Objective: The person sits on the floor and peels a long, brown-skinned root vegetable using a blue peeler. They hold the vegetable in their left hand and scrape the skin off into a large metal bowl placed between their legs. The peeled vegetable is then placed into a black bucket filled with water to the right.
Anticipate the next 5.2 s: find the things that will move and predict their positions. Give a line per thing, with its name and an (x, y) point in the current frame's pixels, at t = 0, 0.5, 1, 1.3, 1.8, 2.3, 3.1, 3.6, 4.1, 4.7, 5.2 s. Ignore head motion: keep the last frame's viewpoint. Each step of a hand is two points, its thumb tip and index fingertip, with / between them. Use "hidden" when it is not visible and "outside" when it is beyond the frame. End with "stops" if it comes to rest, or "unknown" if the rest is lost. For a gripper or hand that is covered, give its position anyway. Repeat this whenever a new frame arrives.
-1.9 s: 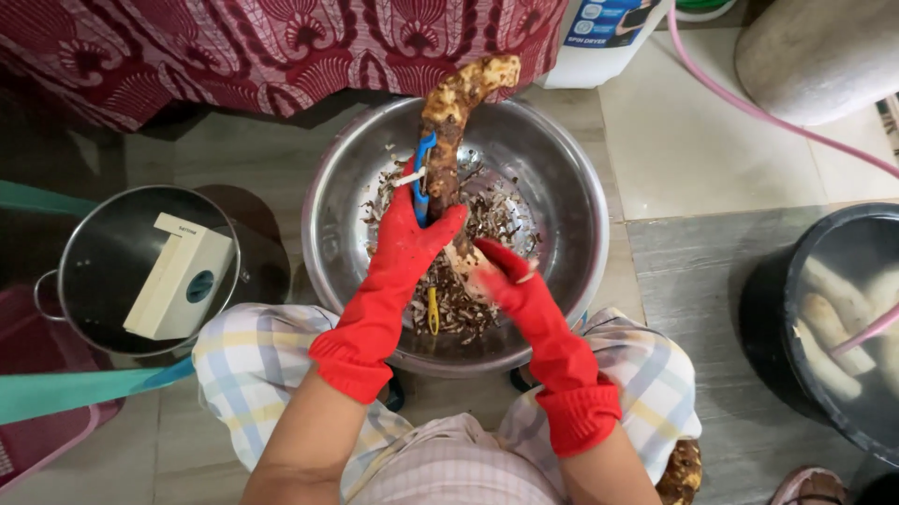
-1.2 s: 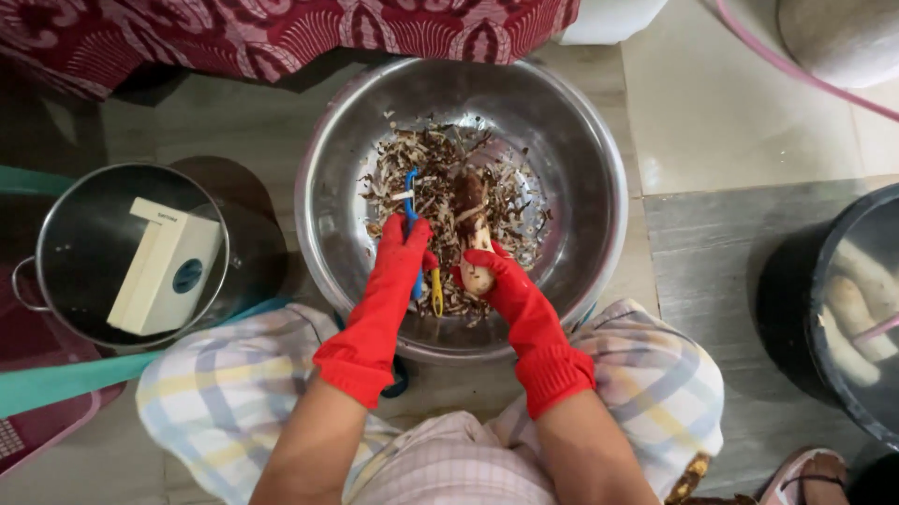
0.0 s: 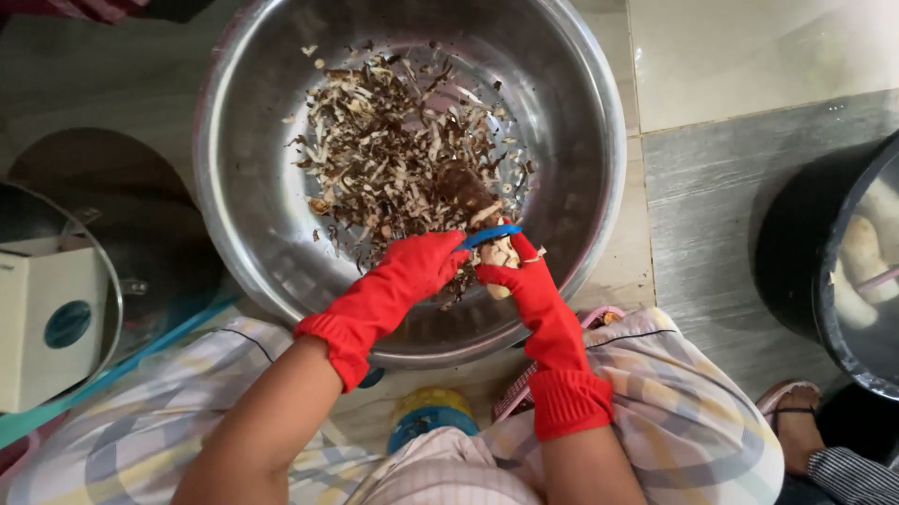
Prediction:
long curved root vegetable: (482, 224) (498, 214) (489, 213) (486, 219) (481, 213) (475, 214) (476, 217) (472, 211) (484, 213) stops
blue peeler: (480, 237) (478, 194) (495, 242) (461, 192) (485, 244) (435, 164) (460, 202) (418, 177) (454, 191) (463, 185) (456, 178)
left hand: (462, 253)/(464, 232) (469, 214)/(462, 209) (481, 257)/(470, 251) (448, 209)/(441, 204) (472, 264)/(457, 260) (437, 180)/(430, 195) (455, 223)/(443, 226) (420, 189)/(415, 197) (449, 206)/(445, 211) (460, 200)/(453, 200) (455, 195)/(452, 204)
right hand: (464, 275)/(493, 218) (488, 261)/(516, 218) (477, 261)/(505, 217) (477, 271)/(497, 226) (468, 269)/(489, 227) (467, 273)/(493, 227) (468, 266)/(490, 226) (469, 269)/(492, 230) (478, 261)/(500, 225) stops

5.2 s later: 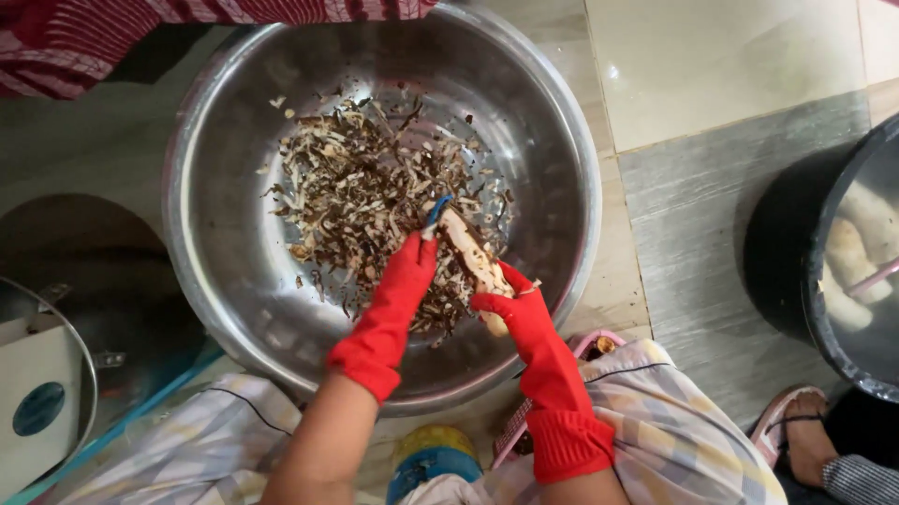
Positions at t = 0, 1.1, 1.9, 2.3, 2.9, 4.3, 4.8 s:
long curved root vegetable: (466, 250) (484, 238) (484, 239) (480, 237) (487, 238) (482, 241) (471, 250)
blue peeler: (433, 219) (425, 211) (432, 224) (477, 278) (431, 221) (421, 215) (413, 233)
left hand: (432, 238)/(432, 244) (426, 224)/(422, 231) (438, 243)/(438, 253) (464, 299)/(461, 295) (433, 240)/(436, 251) (426, 231)/(422, 238) (423, 252)/(420, 256)
right hand: (464, 301)/(485, 264) (482, 291)/(510, 253) (480, 291)/(508, 250) (490, 277)/(504, 252) (497, 273)/(513, 253) (477, 283)/(508, 252) (449, 303)/(492, 249)

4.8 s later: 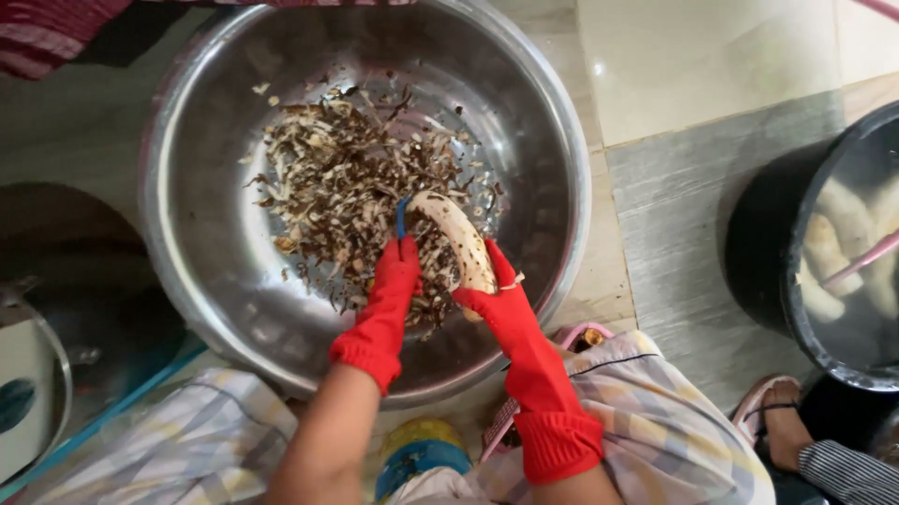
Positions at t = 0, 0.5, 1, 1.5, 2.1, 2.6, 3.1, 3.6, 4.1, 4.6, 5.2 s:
long curved root vegetable: (461, 237) (414, 255) (410, 266) (407, 275) (411, 262) (420, 268) (411, 267) (404, 267) (402, 268) (401, 278) (395, 277)
blue peeler: (400, 222) (433, 286) (421, 280) (397, 253) (332, 254) (365, 291) (422, 277) (379, 215) (416, 271) (383, 251) (348, 234)
left hand: (411, 240)/(408, 245) (422, 307)/(407, 298) (416, 307)/(395, 306) (392, 278)/(377, 276) (319, 243)/(376, 235) (363, 272)/(402, 278) (407, 301)/(398, 275) (374, 232)/(363, 225) (412, 301)/(393, 297) (379, 268)/(368, 254) (369, 243)/(368, 261)
right hand: (438, 291)/(482, 237) (418, 326)/(432, 276) (416, 343)/(432, 284) (418, 343)/(435, 282) (418, 333)/(439, 273) (414, 325)/(449, 257) (419, 335)/(439, 286) (428, 339)/(447, 286) (423, 336)/(438, 289) stops

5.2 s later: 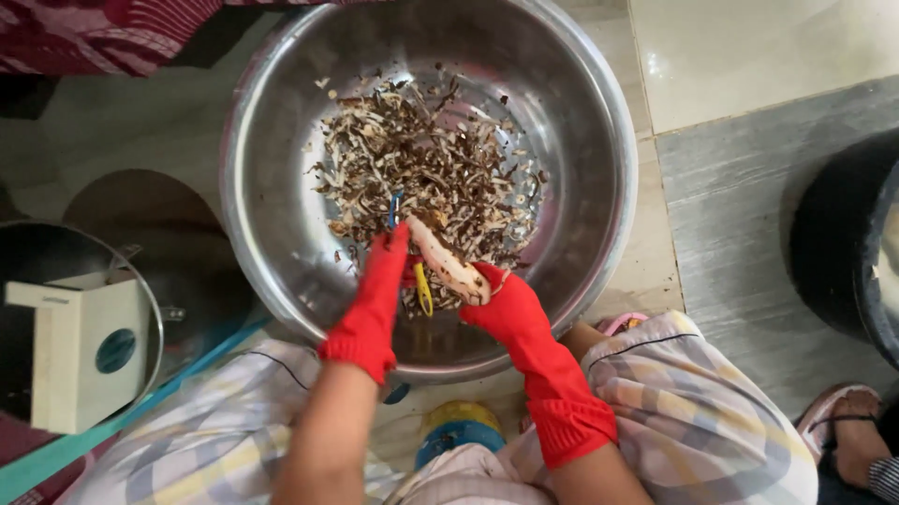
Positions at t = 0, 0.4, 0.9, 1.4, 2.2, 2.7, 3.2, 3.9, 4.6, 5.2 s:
long curved root vegetable: (434, 252) (442, 263) (453, 254) (464, 251) (456, 247) (457, 242) (452, 244) stops
blue peeler: (393, 215) (421, 275) (469, 267) (446, 227) (474, 267) (419, 212) (469, 266) (406, 239) (451, 238) (435, 229)
left hand: (411, 223)/(410, 242) (422, 238)/(439, 262) (471, 291)/(458, 289) (441, 244)/(433, 246) (472, 285)/(459, 282) (419, 221)/(411, 227) (464, 282)/(448, 302) (409, 226)/(420, 239) (446, 247)/(439, 242) (431, 241)/(425, 255)
right hand: (459, 315)/(471, 267) (478, 278)/(492, 263) (490, 263)/(511, 258) (509, 264)/(516, 268) (496, 265)/(506, 267) (503, 265)/(512, 265) (488, 268)/(503, 266) (493, 272)/(509, 265) (483, 273)/(503, 267) (474, 283)/(497, 267)

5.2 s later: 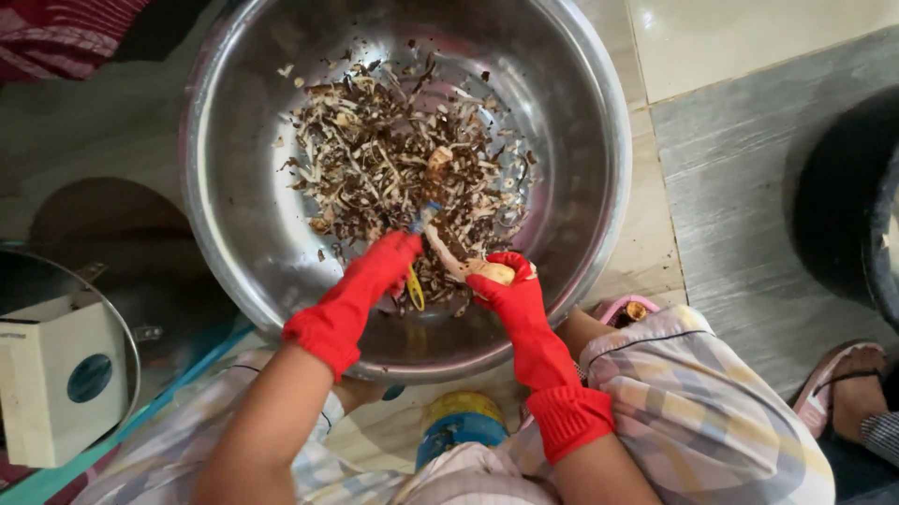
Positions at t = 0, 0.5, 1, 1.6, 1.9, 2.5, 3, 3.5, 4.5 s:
blue peeler: (420, 222) (445, 249) (424, 199) (458, 264) (437, 220) (471, 266) (433, 210) (471, 261) (467, 255)
left hand: (417, 235)/(412, 249) (437, 263)/(430, 265) (422, 206)/(413, 204) (447, 277)/(440, 286) (430, 233)/(417, 239) (462, 283)/(455, 282) (426, 222)/(413, 229) (465, 278)/(459, 284) (459, 265)/(452, 269)
right hand: (464, 279)/(487, 259) (465, 285)/(487, 265) (470, 284)/(492, 264) (465, 292)/(488, 267) (470, 292)/(491, 267) (471, 293)/(479, 273) (471, 299)/(484, 275) (473, 298)/(478, 276) (476, 297)/(475, 279)

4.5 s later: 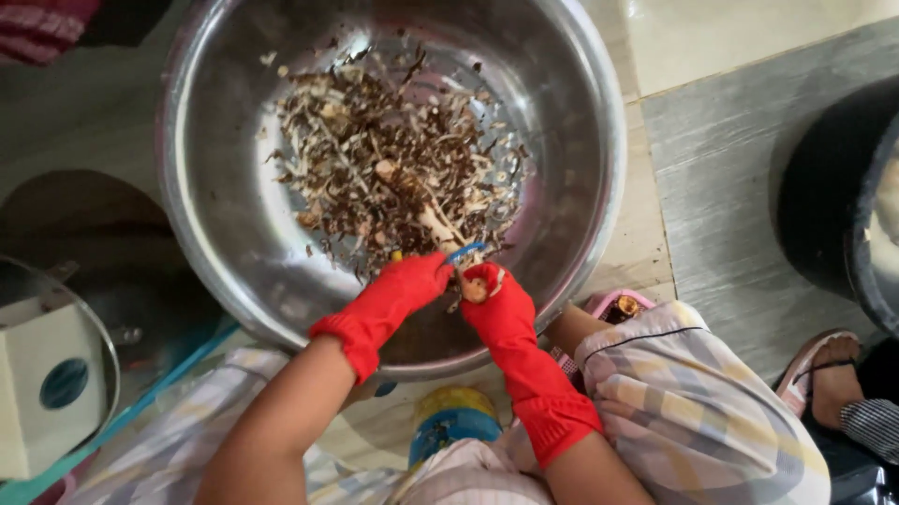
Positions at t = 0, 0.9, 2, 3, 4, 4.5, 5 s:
long curved root vegetable: (434, 224) (435, 224) (405, 245) (499, 350) (533, 371) (526, 275) (521, 319)
blue peeler: (459, 252) (445, 249) (390, 272) (341, 294) (475, 224) (330, 142) (402, 190)
left hand: (451, 263)/(443, 266) (445, 276)/(430, 270) (386, 222)/(409, 242) (347, 404)/(339, 318) (457, 292)/(450, 298) (364, 216)/(372, 205) (394, 288)/(399, 257)
right hand: (469, 296)/(468, 277) (461, 296)/(479, 259) (460, 298)/(467, 268) (467, 366)/(466, 306) (617, 339)/(502, 227) (596, 243)/(476, 241) (598, 271)/(479, 295)

